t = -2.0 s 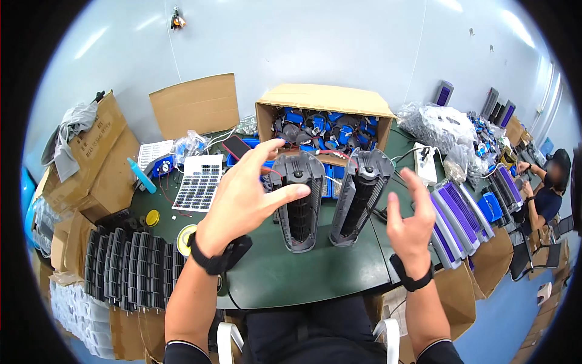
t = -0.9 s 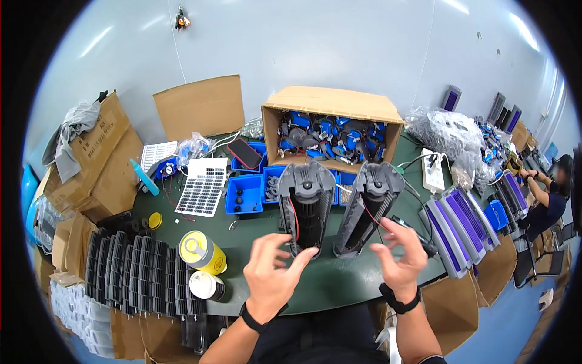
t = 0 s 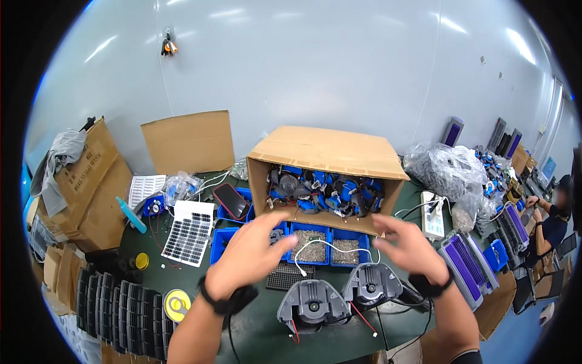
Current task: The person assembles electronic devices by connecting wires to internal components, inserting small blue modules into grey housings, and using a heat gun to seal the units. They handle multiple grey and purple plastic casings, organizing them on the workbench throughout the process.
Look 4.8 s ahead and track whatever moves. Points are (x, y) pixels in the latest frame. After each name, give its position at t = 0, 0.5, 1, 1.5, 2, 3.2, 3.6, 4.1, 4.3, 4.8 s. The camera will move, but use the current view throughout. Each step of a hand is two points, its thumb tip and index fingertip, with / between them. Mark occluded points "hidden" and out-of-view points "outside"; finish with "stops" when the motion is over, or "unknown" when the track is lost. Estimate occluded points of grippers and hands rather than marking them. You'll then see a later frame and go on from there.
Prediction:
grey end cap with blue battery: hidden hidden (366, 198) (429, 279) (338, 361) outside outside (310, 363) outside outside
grey end cap with blue battery: hidden hidden hidden (260, 283) (246, 311) stops
left hand: (294, 241)/(285, 216) (317, 178)/(318, 170) (315, 188)/(317, 176) (253, 281)/(248, 281) outside/(300, 363) outside/(312, 349) outside/(310, 358) (291, 356)/(299, 350) (290, 356)/(302, 358) (295, 356)/(315, 349)
right hand: (376, 247)/(376, 218) (354, 189)/(358, 177) (366, 201)/(369, 190) (443, 280)/(435, 275) (358, 357)/(349, 350) outside outside outside outside outside

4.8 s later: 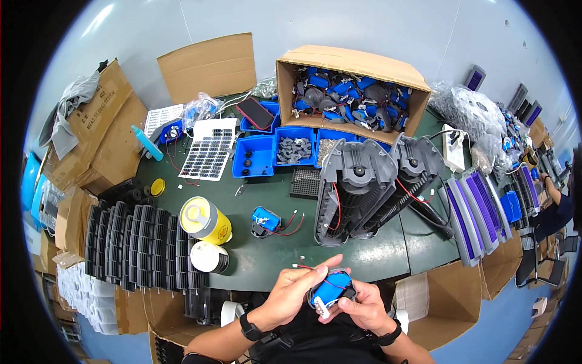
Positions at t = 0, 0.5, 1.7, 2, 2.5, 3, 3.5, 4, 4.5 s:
grey end cap with blue battery: (332, 288) (318, 273) (325, 279) (322, 277) (323, 277) (327, 285) (320, 278) (329, 287) (298, 265)
left hand: (320, 266)/(339, 262) (312, 253)/(329, 259) (317, 264)/(342, 257) (313, 262)/(337, 255) (313, 261)/(337, 256) (322, 290)/(337, 260) (311, 265)/(333, 250) (331, 297)/(338, 262) (279, 231)/(327, 240)
right hand: (342, 300)/(326, 290) (330, 299)/(341, 278) (332, 285)/(338, 295) (330, 282)/(334, 293) (337, 279)/(344, 278) (340, 283)/(337, 298) (336, 281)/(339, 284) (340, 277)/(335, 287) (410, 210)/(426, 184)

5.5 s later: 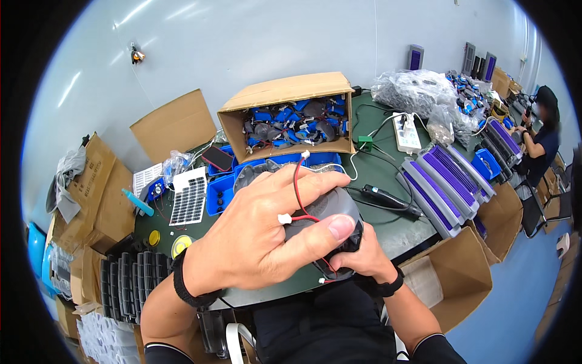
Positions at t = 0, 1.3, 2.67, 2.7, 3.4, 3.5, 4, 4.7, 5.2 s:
grey tower fan housing: (255, 176) (255, 176) (255, 176) (255, 176) (295, 209) (288, 211) (282, 212) stops
grey tower fan housing: (335, 248) (351, 244) (361, 188) (357, 184) (355, 158) (352, 158) (324, 163) stops
grey end cap with blue battery: (329, 214) (352, 208) (373, 155) (370, 150) (361, 130) (358, 130) (337, 130) stops
grey end cap with blue battery: (241, 245) (241, 245) (241, 245) (241, 245) (241, 245) (241, 245) (249, 254) (266, 277) (282, 300)
left hand: (333, 227)/(336, 181) (369, 217)/(339, 183) (277, 207)/(229, 163) (257, 214)/(202, 173) (311, 246)/(293, 208) (304, 268)/(282, 213) (252, 265)/(250, 247) (277, 281)/(272, 263) (282, 284)/(283, 282)
right hand: (324, 269)/(322, 221) (321, 295)/(362, 205) (337, 230)/(372, 191) (336, 223)/(370, 185) (333, 211)/(359, 175) (333, 214)/(359, 177) (270, 358)/(409, 154) (280, 306)/(293, 274) (286, 304)/(291, 307)

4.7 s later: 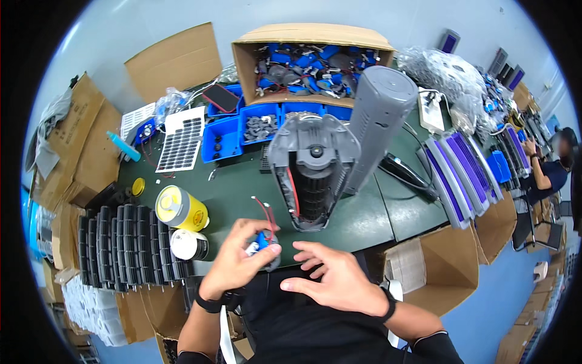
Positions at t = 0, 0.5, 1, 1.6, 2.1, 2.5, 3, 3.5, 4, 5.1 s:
grey tower fan housing: (314, 171) (314, 171) (314, 171) (314, 171) (314, 171) (314, 171) (314, 171) (314, 171) (314, 171) (302, 211)
grey end cap with blue battery: (264, 248) (282, 276) (281, 267) (279, 259) (275, 252) (275, 253) (274, 262) (268, 257) (261, 254) (297, 168)
left hand: (277, 252)/(271, 229) (283, 257)/(285, 255) (265, 248)/(274, 249) (266, 241)/(289, 242) (257, 237)/(281, 231) (257, 242)/(281, 229) (258, 255)/(281, 234) (247, 248)/(276, 231) (236, 238)/(274, 228) (310, 183)/(312, 128)
right hand: (284, 287)/(297, 246) (285, 279)/(289, 282) (293, 274)/(286, 269) (303, 259)/(299, 257) (295, 256)/(296, 245) (293, 258)/(298, 257) (290, 269)/(289, 277) (286, 258)/(289, 261) (291, 253)/(295, 253) (280, 241)/(281, 185)

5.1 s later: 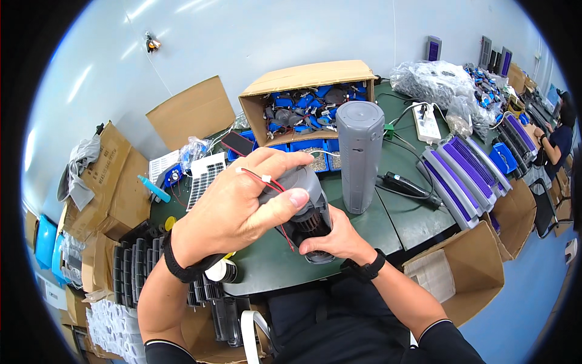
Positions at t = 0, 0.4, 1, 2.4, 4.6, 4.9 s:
grey tower fan housing: (309, 223) (317, 231) (323, 219) (294, 260) (279, 247) (273, 235)
grey tower fan housing: (359, 157) (359, 157) (359, 157) (359, 152) (329, 253) (329, 253)
grey end cap with blue battery: (293, 187) (303, 197) (314, 191) (288, 207) (281, 212) (283, 214)
black electric screwdriver: (409, 189) (409, 189) (409, 189) (409, 189) (306, 127) (274, 143)
left hand: (301, 195)/(304, 159) (305, 221)/(311, 171) (331, 210)/(304, 168) (299, 226)/(270, 204) (294, 226)/(266, 212) (295, 228)/(267, 214)
right hand: (296, 251)/(297, 208) (296, 250)/(296, 209) (297, 257)/(323, 203) (348, 194)/(392, 158) (305, 132)/(302, 117) (263, 155)/(263, 145)

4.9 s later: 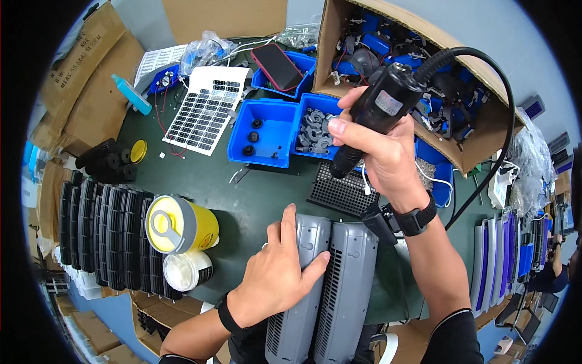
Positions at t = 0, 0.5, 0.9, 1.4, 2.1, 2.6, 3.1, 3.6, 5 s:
grey tower fan housing: (298, 291) (299, 286) (298, 288) (297, 292) (295, 297) (295, 299) (300, 304) (308, 302) (318, 316)
grey end cap with blue battery: (312, 223) (315, 223) (314, 221) (316, 221) (311, 217) (315, 234) (321, 254) (317, 276) (328, 297)
black electric screwdriver: (375, 118) (370, 115) (362, 117) (365, 119) (391, 184) (381, 215) (382, 123) (372, 122) (405, 187)
left hand: (324, 257)/(285, 208) (326, 257)/(286, 207) (325, 257)/(286, 208) (328, 255)/(288, 207) (327, 254)/(294, 207) (327, 253)/(298, 205) (330, 301)/(290, 234) (332, 315)/(289, 255) (339, 325)/(300, 279)
right hand: (337, 126)/(342, 103) (330, 122)/(335, 102) (313, 138)/(323, 120) (313, 141)/(323, 113) (283, 241)/(316, 186) (280, 273)/(294, 216) (335, 130)/(344, 112) (330, 128)/(337, 115) (421, 134)/(382, 150)

